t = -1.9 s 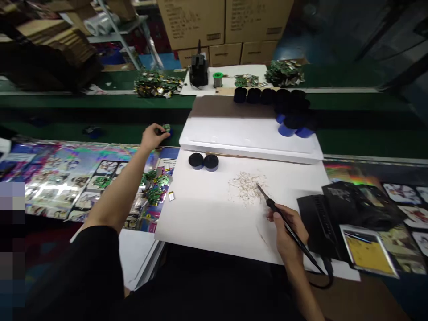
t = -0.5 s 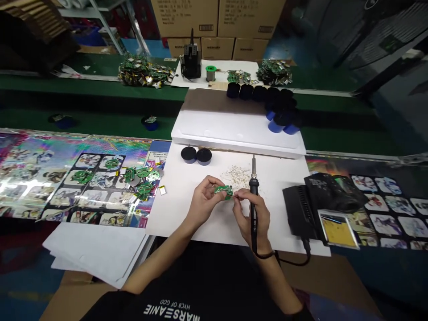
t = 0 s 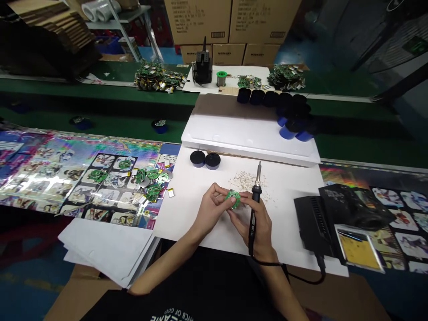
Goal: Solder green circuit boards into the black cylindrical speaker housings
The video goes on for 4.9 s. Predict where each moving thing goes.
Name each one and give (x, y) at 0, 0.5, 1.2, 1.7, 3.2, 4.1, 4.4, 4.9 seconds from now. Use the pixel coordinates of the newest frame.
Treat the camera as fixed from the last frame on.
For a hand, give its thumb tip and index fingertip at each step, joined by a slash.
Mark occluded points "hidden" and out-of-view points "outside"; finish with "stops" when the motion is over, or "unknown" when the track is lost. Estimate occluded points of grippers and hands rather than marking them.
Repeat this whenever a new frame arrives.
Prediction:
black soldering iron: (255, 210) (265, 217) (255, 214) (240, 216) (246, 214) (274, 239) (268, 238) (266, 238)
black and blue speaker housing: (197, 159) (198, 159) (224, 206) stops
round green circuit board: (233, 198) (240, 206) (236, 210) (225, 212) stops
left hand: (237, 198)/(225, 196) (201, 168)/(195, 151) (228, 211)/(229, 202) (223, 205)/(222, 202) (224, 209)/(222, 212) (221, 214)/(221, 216) stops
right hand: (233, 210)/(240, 200) (240, 214)/(250, 206) (237, 219)/(239, 209) (230, 221)/(226, 214) (228, 212)/(232, 205) (258, 229)/(258, 226) (250, 229)/(251, 226) (248, 228)/(249, 228)

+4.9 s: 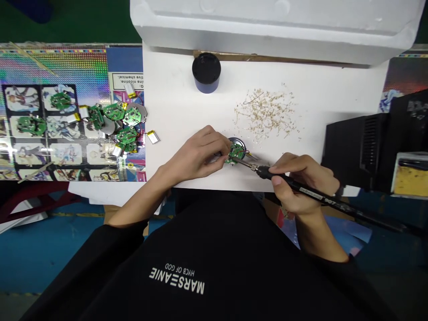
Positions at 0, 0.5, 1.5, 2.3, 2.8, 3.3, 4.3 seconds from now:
black soldering iron: (300, 185) (317, 176) (277, 157) (303, 207) (299, 209) (312, 215) (303, 162)
black and blue speaker housing: (235, 149) (235, 149) (237, 144) (237, 145) (237, 144) (237, 145) (211, 146)
round green circuit board: (235, 153) (237, 153) (241, 150) (242, 149) (242, 149) (242, 149) (216, 145)
left hand: (227, 158)/(226, 160) (227, 158)/(226, 160) (233, 161)/(235, 159) (233, 160)/(237, 159) (232, 160)/(236, 160) (234, 160)/(235, 160) (202, 160)/(199, 152)
right hand: (270, 174)/(271, 173) (306, 168)/(308, 155) (251, 161)/(252, 147) (278, 189)/(280, 187) (270, 190)/(272, 191) (287, 195)/(289, 191) (291, 154)/(297, 147)

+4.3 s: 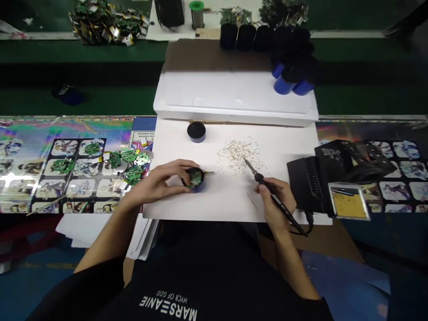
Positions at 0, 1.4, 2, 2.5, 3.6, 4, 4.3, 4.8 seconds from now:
black soldering iron: (270, 192) (270, 191) (254, 177) (256, 178) (261, 189) (247, 182) (241, 184) (242, 185)
black and blue speaker housing: (195, 179) (108, 97) stops
black and blue speaker housing: (197, 132) (197, 132) (197, 132) (197, 132) (204, 160) (217, 181) stops
round green circuit board: (195, 178) (106, 92) stops
round green circuit board: hidden (121, 157) (219, 172) (224, 177) (235, 186) (227, 182) (222, 184) (220, 186)
left hand: (190, 190)/(188, 184) (126, 156)/(131, 149) (221, 168)/(216, 159) (229, 170)/(225, 167) (213, 171)/(209, 152) (220, 194)/(222, 172) (217, 189)/(218, 183) (217, 183)/(217, 179)
right hand: (260, 186)/(264, 180) (261, 181)/(261, 171) (222, 187)/(237, 173) (235, 184)/(239, 174) (232, 194)/(245, 182) (227, 192)/(232, 179) (223, 193)/(222, 180) (221, 194)/(223, 184)

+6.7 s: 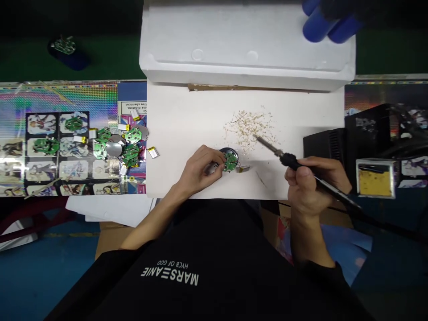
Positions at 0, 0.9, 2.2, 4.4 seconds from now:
black soldering iron: (304, 171) (284, 190) (256, 162) (305, 209)

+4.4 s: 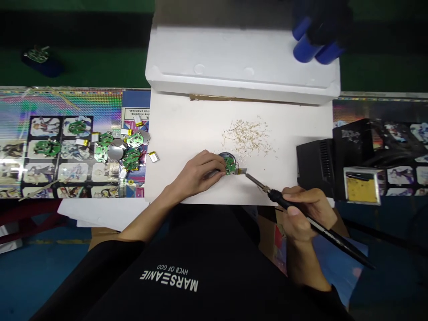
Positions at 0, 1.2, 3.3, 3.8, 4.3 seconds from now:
black soldering iron: (298, 213) (274, 171) hidden hidden hidden
black and blue speaker housing: (227, 162) (66, 62) (60, 44) stops
round green circuit board: (229, 165) (48, 53) (47, 34) stops
row of black and blue speaker housings: hidden outside outside outside (254, 3)
left hand: (224, 173)/(226, 173) (83, 73)/(51, 71) outside outside (259, 6)/outside
right hand: (287, 204)/(285, 199) (262, 163)/(264, 155) unknown

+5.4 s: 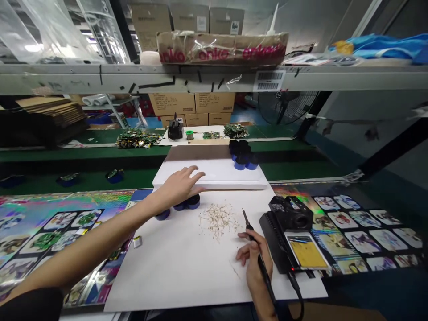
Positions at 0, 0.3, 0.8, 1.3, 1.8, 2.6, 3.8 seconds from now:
black soldering iron: (258, 254) (253, 249) (253, 242) (255, 247) (255, 248) (256, 248) (259, 254)
bunch of black and blue speaker housings: (245, 161) (245, 161) (247, 163) (246, 162) (242, 163) (240, 163) (165, 193)
left hand: (204, 189)/(204, 177) (247, 171)/(249, 155) (260, 169)/(254, 155) (258, 171)/(255, 156) (255, 170)/(253, 157) (248, 163)/(253, 164) (156, 195)/(160, 194)
right hand: (252, 238)/(247, 231) (245, 238)/(242, 232) stops

